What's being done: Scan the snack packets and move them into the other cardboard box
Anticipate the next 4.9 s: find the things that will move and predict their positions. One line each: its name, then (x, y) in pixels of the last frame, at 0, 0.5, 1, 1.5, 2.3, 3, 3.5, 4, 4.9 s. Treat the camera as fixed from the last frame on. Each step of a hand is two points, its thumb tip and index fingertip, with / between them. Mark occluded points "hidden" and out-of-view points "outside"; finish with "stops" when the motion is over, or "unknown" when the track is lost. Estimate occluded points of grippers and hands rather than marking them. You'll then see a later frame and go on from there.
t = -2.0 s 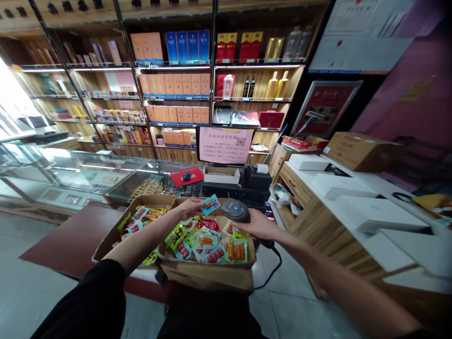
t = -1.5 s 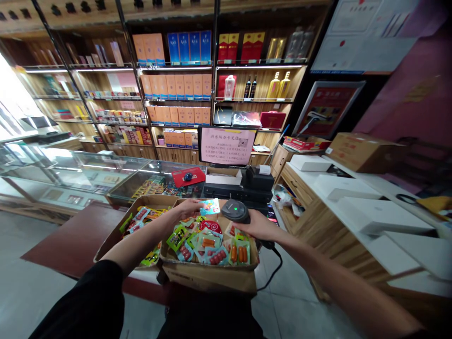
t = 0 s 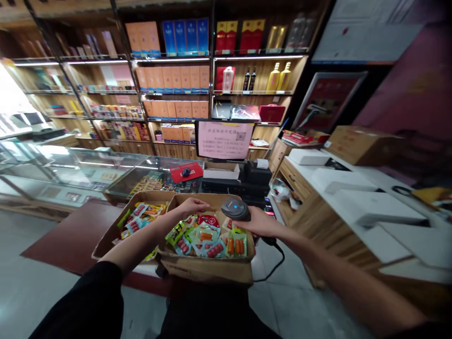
handheld barcode scanner: (237, 210) (247, 215) (241, 212) (230, 208) (204, 207) (229, 206) (250, 214) (246, 212) (217, 207)
red snack packet: (208, 222) (212, 220) (208, 203) (207, 201) (140, 211) (146, 212) stops
yellow sausage packet: hidden hidden hidden hidden hidden hidden (231, 217) (217, 212) (191, 202)
left hand: (211, 207)/(209, 207) (216, 222)/(218, 216) (208, 207)/(207, 199) (208, 203)/(205, 201) (144, 206)/(143, 208) (196, 203)/(193, 205) (235, 225)/(231, 218) unknown
right hand: (232, 223)/(231, 216) (242, 227)/(242, 224) (237, 224)/(238, 220) (226, 221)/(228, 217) (202, 219)/(203, 213) (226, 219)/(227, 215) (246, 227)/(247, 224) (242, 225)/(243, 221) (215, 220)/(214, 211)

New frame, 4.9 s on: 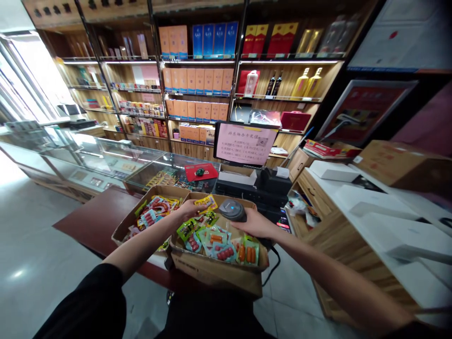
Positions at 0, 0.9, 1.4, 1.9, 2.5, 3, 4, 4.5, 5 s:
handheld barcode scanner: (233, 211) (215, 208) (227, 212) (250, 222) (255, 223) (249, 220) (243, 224) (239, 220) (233, 215)
yellow sausage packet: (206, 202) (155, 202) hidden hidden hidden hidden hidden hidden hidden
blue mini sausage packet: hidden hidden hidden hidden (225, 239) (225, 239) (219, 229) (216, 212) (209, 208)
blue mini sausage packet: hidden hidden hidden hidden (214, 231) (222, 210) (229, 238) stops
left hand: (210, 207)/(207, 206) (160, 202)/(159, 205) (192, 211)/(188, 213) (229, 250)/(231, 239) (225, 239)/(224, 231) (227, 211)/(220, 207) (217, 232)/(214, 224) (216, 217)/(214, 214) (212, 212)/(210, 209)
right hand: (230, 224)/(229, 215) (213, 221)/(217, 218) (224, 225)/(225, 216) (246, 235)/(244, 225) (252, 236)/(251, 230) (246, 234)/(246, 225) (240, 237)/(238, 226) (235, 232)/(234, 224) (228, 228)/(228, 220)

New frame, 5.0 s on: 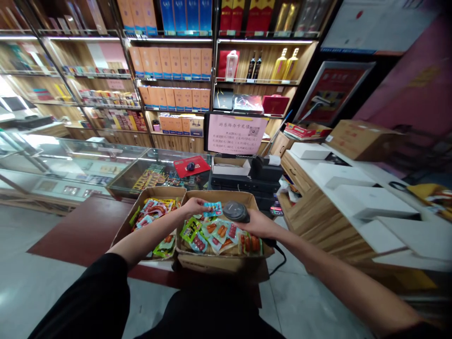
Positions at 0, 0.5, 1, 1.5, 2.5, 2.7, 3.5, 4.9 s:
handheld barcode scanner: (237, 212) (215, 203) (241, 206) (268, 230) (261, 225) (259, 225) (235, 222) (256, 222)
blue mini sausage packet: (212, 209) (142, 210) hidden hidden hidden hidden hidden hidden
blue mini sausage packet: (232, 232) (232, 232) (232, 232) (230, 224) (227, 209) (223, 211) (197, 206) hidden
left hand: (214, 211)/(210, 207) (146, 208)/(145, 205) (209, 216)/(207, 212) unknown
right hand: (233, 226)/(232, 217) (213, 213)/(216, 208) (237, 220)/(238, 213) (267, 245)/(268, 240) (262, 242)/(257, 231) (259, 241)/(253, 230) (234, 239)/(229, 225) (250, 235)/(253, 231)

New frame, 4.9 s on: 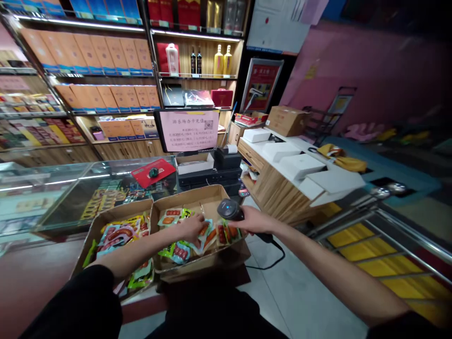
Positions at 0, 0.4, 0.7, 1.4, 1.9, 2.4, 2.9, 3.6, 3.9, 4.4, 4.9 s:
handheld barcode scanner: (230, 211) (235, 206) (234, 204) (235, 210) (204, 210) (184, 203) (217, 196) (229, 206) (231, 211) stops
green snack packet: (203, 228) (202, 211) (199, 203) (198, 200) (141, 218) (81, 258) stops
green snack packet: hidden hidden hidden hidden hidden hidden (188, 228) (189, 223) (188, 217) (194, 203) (196, 200)
left hand: (199, 248)/(209, 226) (202, 211)/(199, 213) (203, 203)/(197, 205) (202, 204)/(197, 207) (135, 227)/(129, 232) (112, 226)/(110, 228) (195, 226)/(195, 217) (197, 237)/(195, 223) (194, 227)/(194, 223) (195, 202)/(187, 203) (197, 199)/(187, 201)
right hand: (227, 226)/(229, 220) (234, 220)/(234, 215) (235, 217)/(231, 209) (236, 223)/(230, 215) (206, 225)/(201, 216) (183, 218)/(184, 211) (214, 209)/(214, 203) (230, 218)/(226, 210) (233, 225)/(226, 216) (230, 222)/(223, 213) (230, 227)/(223, 218)

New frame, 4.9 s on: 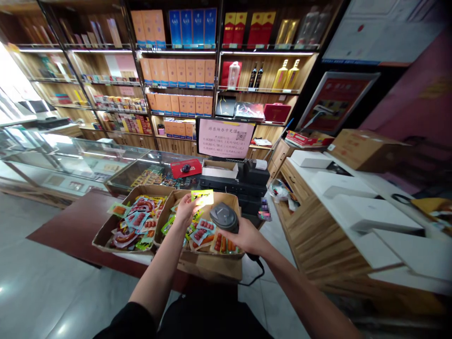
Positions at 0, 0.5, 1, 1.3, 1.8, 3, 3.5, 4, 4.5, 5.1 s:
handheld barcode scanner: (225, 218) (222, 213) (219, 197) (212, 195) (230, 206) (227, 212) (222, 215) (215, 213) (216, 201) (220, 201)
green snack packet: (203, 198) (193, 196) (125, 204) hidden hidden hidden hidden hidden hidden hidden
blue mini sausage packet: (207, 226) (207, 226) (207, 226) (207, 226) (207, 226) (198, 198) (199, 198) (192, 197) (132, 199) hidden
left hand: (203, 197)/(196, 196) (192, 196)/(186, 196) (129, 197)/(128, 198) (140, 190)/(139, 190) (195, 207)/(198, 203) (202, 198)/(197, 198) (202, 197)/(197, 195) (193, 195)/(189, 195) (133, 188)/(133, 189) (176, 191)/(176, 189)
right hand: (220, 231)/(219, 222) (216, 225)/(217, 216) (213, 206)/(218, 201) (206, 204)/(212, 200) (224, 215)/(229, 210) (226, 224)/(225, 214) (221, 229)/(218, 218) (213, 225)/(212, 214) (211, 210)/(215, 206) (216, 210)/(218, 203)

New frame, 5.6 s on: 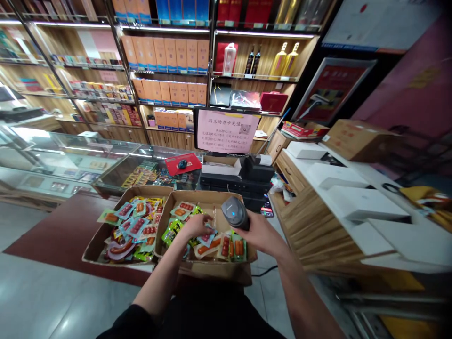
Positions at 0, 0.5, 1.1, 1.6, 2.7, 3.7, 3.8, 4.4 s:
handheld barcode scanner: (235, 213) (238, 216) (235, 218) (233, 221) (216, 207) (236, 222) (238, 221) (239, 216)
blue mini sausage packet: (208, 234) (206, 226) (207, 201) (206, 201) (129, 213) hidden hidden hidden
long yellow-backed sausage packet: (210, 246) (210, 246) (210, 246) (210, 246) (210, 246) (208, 240) (209, 238) (209, 218)
left hand: (213, 235)/(213, 223) (209, 231)/(209, 229) (209, 200)/(200, 198) (207, 201)/(198, 199) (130, 198)/(127, 196) (214, 244)/(216, 229) (213, 247)/(216, 231) (212, 221)/(210, 216)
right hand: (235, 227)/(234, 219) (239, 229)/(238, 221) (236, 233)/(232, 222) (233, 237)/(229, 226) (211, 219)/(213, 211) (238, 237)/(237, 227) (240, 237)/(239, 228) (242, 233)/(239, 221)

